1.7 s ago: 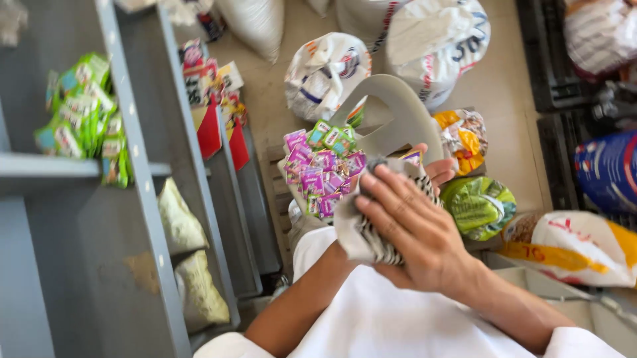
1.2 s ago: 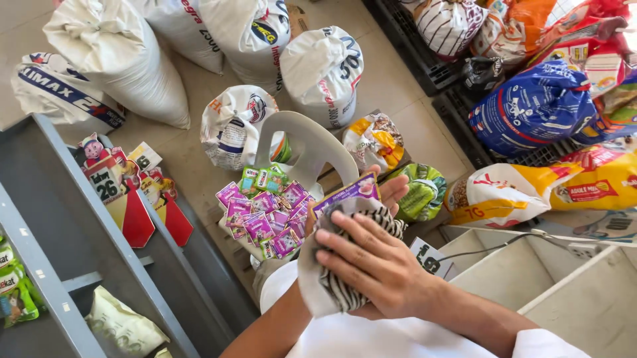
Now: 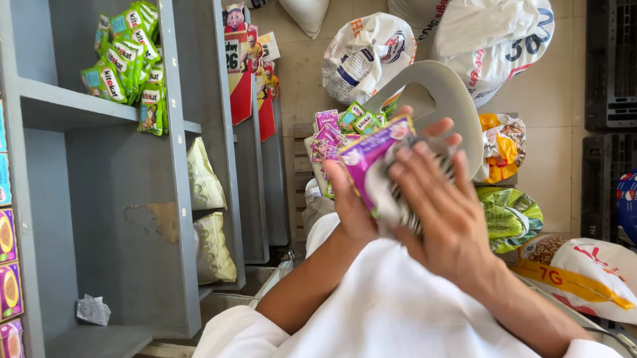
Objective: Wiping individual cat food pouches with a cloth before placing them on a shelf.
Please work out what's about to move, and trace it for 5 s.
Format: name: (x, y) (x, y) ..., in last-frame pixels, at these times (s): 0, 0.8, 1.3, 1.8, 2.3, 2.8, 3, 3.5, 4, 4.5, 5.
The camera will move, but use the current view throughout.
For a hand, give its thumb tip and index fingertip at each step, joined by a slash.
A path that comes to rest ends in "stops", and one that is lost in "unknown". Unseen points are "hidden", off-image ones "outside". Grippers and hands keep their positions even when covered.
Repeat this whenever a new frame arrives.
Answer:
grey and zebra-striped cloth: (400, 191) (392, 188) (379, 202) (377, 205) (378, 227) (384, 208) (401, 198) (521, 206) (434, 187) (459, 206) (480, 226)
purple Whiskas pouch: (376, 159) (369, 158) (367, 156) (368, 156) (358, 162) (344, 160) (349, 158) (437, 170) (431, 164) (427, 160) (437, 192)
left hand: (320, 164)/(406, 109) (326, 161)/(397, 104) (332, 160)/(386, 105) (331, 152)/(385, 107) (324, 149)/(367, 104) (302, 145)/(338, 104) (308, 141)/(349, 99) (400, 134)/(471, 112) (415, 142)/(472, 120) (410, 148)/(427, 115) (422, 184)/(441, 163)
right hand: (387, 221)/(395, 166) (372, 237)/(383, 175) (369, 233)/(371, 180) (363, 245)/(359, 191) (361, 265)/(357, 211) (370, 242)/(364, 195) (388, 232)/(383, 183) (517, 220)/(535, 167) (410, 216)/(427, 167) (424, 227)/(455, 149) (452, 206)/(465, 214)

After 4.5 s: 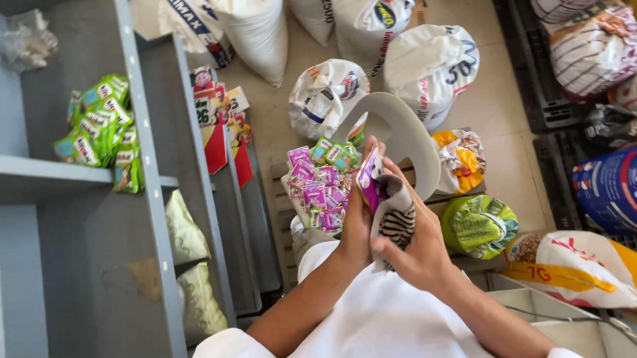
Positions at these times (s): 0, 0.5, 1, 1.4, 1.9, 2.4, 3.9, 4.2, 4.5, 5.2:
grey and zebra-striped cloth: (394, 219) (429, 232) (397, 240) (347, 231) (346, 236) (364, 233) (375, 241) (366, 240) (361, 242) (362, 250)
purple Whiskas pouch: (369, 181) (384, 209) (352, 215) (365, 177) (360, 188) (351, 194) (366, 192) (360, 191) (356, 192) (348, 195)
left hand: (350, 174)/(362, 142) (367, 204)/(382, 182) (302, 203)/(347, 161) (338, 206)/(361, 165) (328, 219)/(380, 171) (326, 205)/(361, 164) (323, 194)/(378, 157) (320, 199)/(370, 159) (316, 205)/(367, 158) (316, 203)/(350, 153)
right hand: (367, 244)/(382, 169) (402, 218)/(415, 223) (390, 269)/(402, 223) (343, 263)/(338, 209) (338, 275)/(329, 222) (354, 255)/(355, 206) (361, 276)/(362, 220) (362, 266)/(361, 216) (355, 270)/(354, 215) (354, 272)/(345, 224)

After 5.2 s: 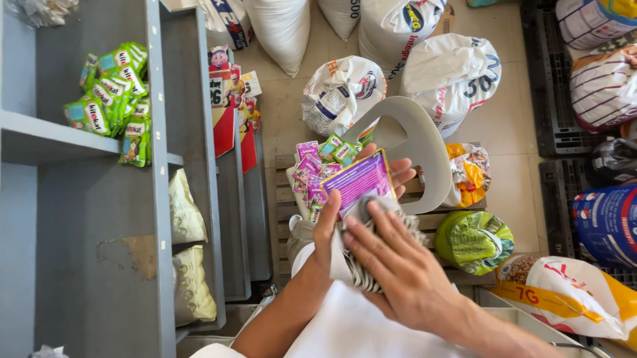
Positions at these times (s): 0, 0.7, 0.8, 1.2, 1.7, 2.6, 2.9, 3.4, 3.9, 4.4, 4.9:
grey and zebra-striped cloth: (366, 244) (385, 225) (370, 239) (371, 224) (367, 243) (371, 223) (370, 226) (385, 210) (370, 200) (367, 210) (334, 224)
purple Whiskas pouch: (359, 187) (350, 191) (354, 186) (346, 188) (344, 193) (325, 188) (323, 188) (322, 190) (351, 185) (339, 184) (329, 182)
left hand: (326, 191)/(366, 145) (331, 187)/(366, 145) (336, 188)/(371, 147) (335, 202)/(354, 149) (323, 191)/(350, 147) (282, 181)/(308, 132) (282, 178)/(309, 134) (283, 177)/(309, 136) (327, 178)/(370, 143) (331, 176)/(379, 139) (301, 197)/(344, 154)
right hand: (355, 265)/(353, 216) (368, 247)/(374, 203) (352, 273)/(359, 223) (358, 253)/(364, 203) (354, 272)/(356, 224) (362, 252)/(368, 205) (360, 256)/(362, 210) (377, 233)/(379, 194) (357, 233)/(363, 185) (360, 242)/(355, 195) (325, 258)/(314, 215)

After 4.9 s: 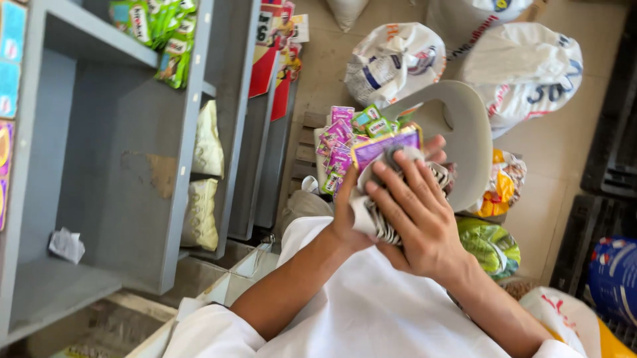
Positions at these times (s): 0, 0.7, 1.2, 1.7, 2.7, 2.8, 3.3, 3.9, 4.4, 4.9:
grey and zebra-striped cloth: (388, 201) (361, 163) (300, 184) (294, 179) (263, 166) (255, 167) (178, 174) stops
purple Whiskas pouch: (386, 155) (315, 166) (306, 156) (296, 145) (203, 166) (192, 167) (5, 61) (40, 105) (11, 106) (22, 104)
left hand: (354, 160)/(411, 131) (298, 164)/(307, 152) (279, 184)/(312, 150) (258, 168)/(295, 147) (167, 162)/(115, 130) (148, 153)/(115, 121) outside outside (122, 153)/(118, 145) (111, 121)/(107, 129)
right hand: (366, 231)/(370, 185) (336, 179)/(353, 174) (305, 217)/(283, 166) (301, 199)/(284, 163) (253, 178)/(252, 174) (240, 179)/(239, 173) (191, 188)/(138, 152) (192, 183)/(146, 152) (181, 186)/(142, 153) (185, 189)/(146, 155)

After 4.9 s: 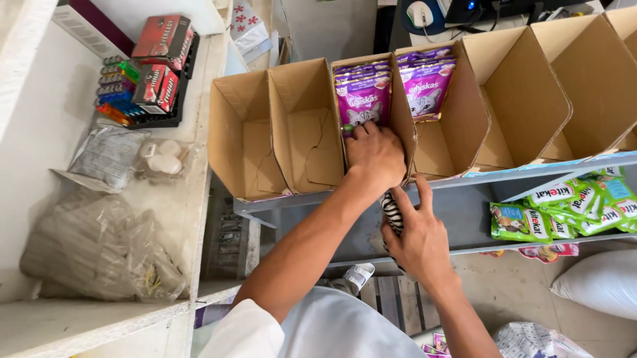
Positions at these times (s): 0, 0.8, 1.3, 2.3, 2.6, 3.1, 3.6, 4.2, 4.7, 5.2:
grey and zebra-striped cloth: (393, 213) outside outside outside outside outside outside outside outside outside
purple Whiskas pouch: (363, 104) (398, 110) hidden hidden hidden hidden hidden hidden hidden hidden
purple Whiskas pouch: hidden hidden outside outside (630, 349) outside (629, 346) hidden hidden hidden
left hand: (392, 142)/(384, 140) outside/(587, 345) (466, 306)/(463, 309) outside outside outside outside outside outside outside
right hand: (387, 226)/(389, 185) outside outside outside outside outside outside outside outside outside

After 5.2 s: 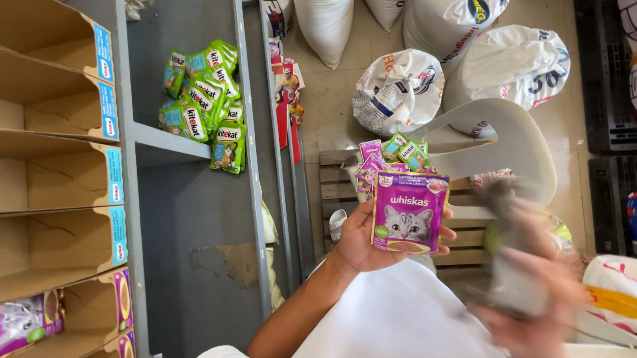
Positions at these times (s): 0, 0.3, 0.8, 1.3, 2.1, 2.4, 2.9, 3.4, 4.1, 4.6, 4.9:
grey and zebra-striped cloth: (510, 254) (395, 222) (415, 199) (393, 222) (397, 235) (391, 239) (392, 240) (392, 235) (397, 225) (396, 206) (387, 214)
purple Whiskas pouch: (408, 213) hidden hidden hidden (388, 169) (379, 175) (364, 185) (361, 184) hidden hidden hidden
left hand: (375, 198)/(422, 194) (379, 190)/(406, 169) (374, 182)/(418, 155) (359, 184)/(408, 153) (365, 184)/(420, 140) (362, 200)/(398, 164) (348, 201)/(394, 155) (351, 204)/(404, 172) (362, 194)/(414, 161) (359, 190)/(406, 154) (338, 192)/(383, 166)
right hand: (507, 235)/(513, 221) (374, 261)/(389, 225) (381, 242)/(401, 187) (370, 265)/(375, 208) (384, 270)/(386, 212) (380, 275)/(378, 216) (387, 268)/(393, 214) (383, 267)/(391, 208) (383, 267)/(389, 208) (382, 255)/(384, 197) (377, 254)/(380, 194)

